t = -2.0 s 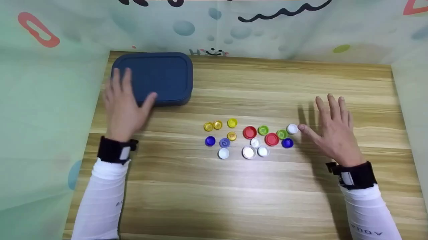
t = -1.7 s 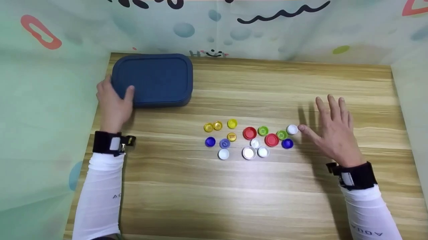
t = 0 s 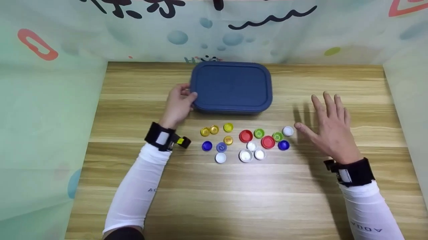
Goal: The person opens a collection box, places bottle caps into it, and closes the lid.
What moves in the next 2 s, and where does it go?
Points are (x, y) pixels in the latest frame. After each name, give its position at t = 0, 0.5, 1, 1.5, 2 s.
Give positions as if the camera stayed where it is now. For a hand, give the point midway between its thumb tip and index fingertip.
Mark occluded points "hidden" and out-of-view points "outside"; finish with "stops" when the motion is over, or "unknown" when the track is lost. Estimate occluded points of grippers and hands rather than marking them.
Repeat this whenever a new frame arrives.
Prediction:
dark blue box: (231, 90) (244, 92) stops
dark blue lid: (231, 87) (244, 89) stops
left hand: (192, 84) (205, 89) stops
right hand: (305, 105) (294, 95) (282, 86) stops

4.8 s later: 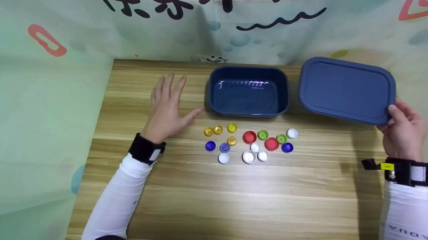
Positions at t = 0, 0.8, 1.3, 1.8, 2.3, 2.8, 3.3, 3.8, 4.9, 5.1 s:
dark blue lid: (347, 91) (342, 105) (341, 107) stops
small white bottle cap: (224, 158) (224, 158) (224, 158) (224, 158) (224, 158) (224, 158) (224, 158) (224, 159) (243, 109) (246, 98)
right hand: (387, 96) (380, 106) (379, 109) (380, 112) (375, 104) (299, 115) (234, 154) (227, 154) (246, 107) (248, 95)

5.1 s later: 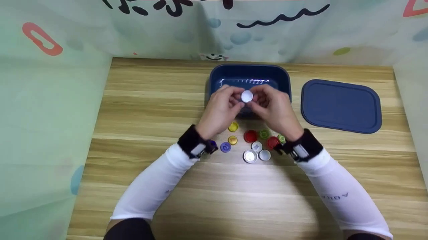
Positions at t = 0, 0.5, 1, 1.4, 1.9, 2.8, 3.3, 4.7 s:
small white bottle cap: (247, 97) (247, 84) (243, 85) stops
yellow bottle cap: (233, 127) (233, 127) (233, 127) (233, 127) (233, 127) (234, 126) (235, 126) (234, 83)
left hand: (242, 93) (241, 79) (241, 78) (240, 91) (229, 120) (227, 120) (228, 122) (230, 80)
right hand: (249, 94) (251, 81) (252, 82) (247, 94) (240, 120) (236, 124) (233, 123) (240, 80)

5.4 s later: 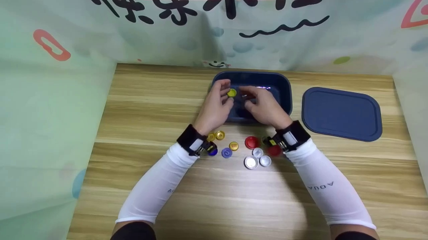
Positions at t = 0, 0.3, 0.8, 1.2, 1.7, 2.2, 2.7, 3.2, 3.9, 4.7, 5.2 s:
amber bottle cap: (220, 135) (220, 135) (220, 135) (219, 134) (220, 135) (224, 131) (242, 108) (258, 91) stops
left hand: (230, 84) (228, 96) (218, 123) (217, 130) (216, 132) (221, 127) (238, 104) (255, 87) (255, 87) (256, 97) (247, 130)
right hand: (241, 91) (236, 100) (225, 127) (222, 132) (222, 133) (224, 128) (241, 105) (260, 87) (263, 87) (261, 101) (252, 130)

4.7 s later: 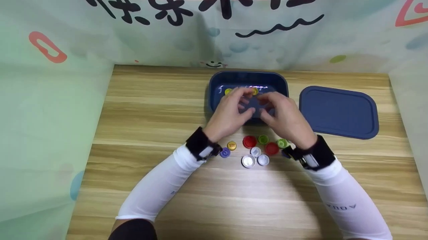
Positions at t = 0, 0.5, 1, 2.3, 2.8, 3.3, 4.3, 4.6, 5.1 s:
red bottle cap: (249, 141) (249, 141) (250, 141) (265, 106) (267, 93) (264, 95) stops
left hand: (253, 96) (244, 129) (243, 136) (258, 103) (262, 90) (260, 87) (250, 133) (243, 151) (242, 158)
right hand: (258, 100) (249, 130) (248, 138) (263, 103) (271, 88) (271, 88) (256, 138) (248, 156) (248, 156)

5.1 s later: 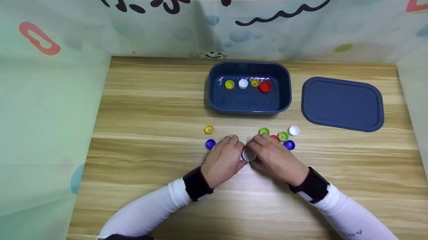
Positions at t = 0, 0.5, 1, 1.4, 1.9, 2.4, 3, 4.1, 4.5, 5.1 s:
large white bottle cap: (249, 154) (250, 152) (260, 124) (270, 100) (275, 92) (273, 98) (273, 98) (273, 98) (273, 98) hidden
amber bottle cap: (232, 136) hidden hidden hidden hidden hidden hidden (232, 139) (237, 132) (254, 104)
left hand: (242, 151) (243, 149) (256, 121) (264, 99) (269, 86) (265, 86) (252, 112) (228, 136) (234, 128) (251, 100)
right hand: (249, 150) (248, 147) (259, 121) (269, 98) (280, 87) (282, 89) (253, 115) (234, 135) (237, 129) (255, 101)

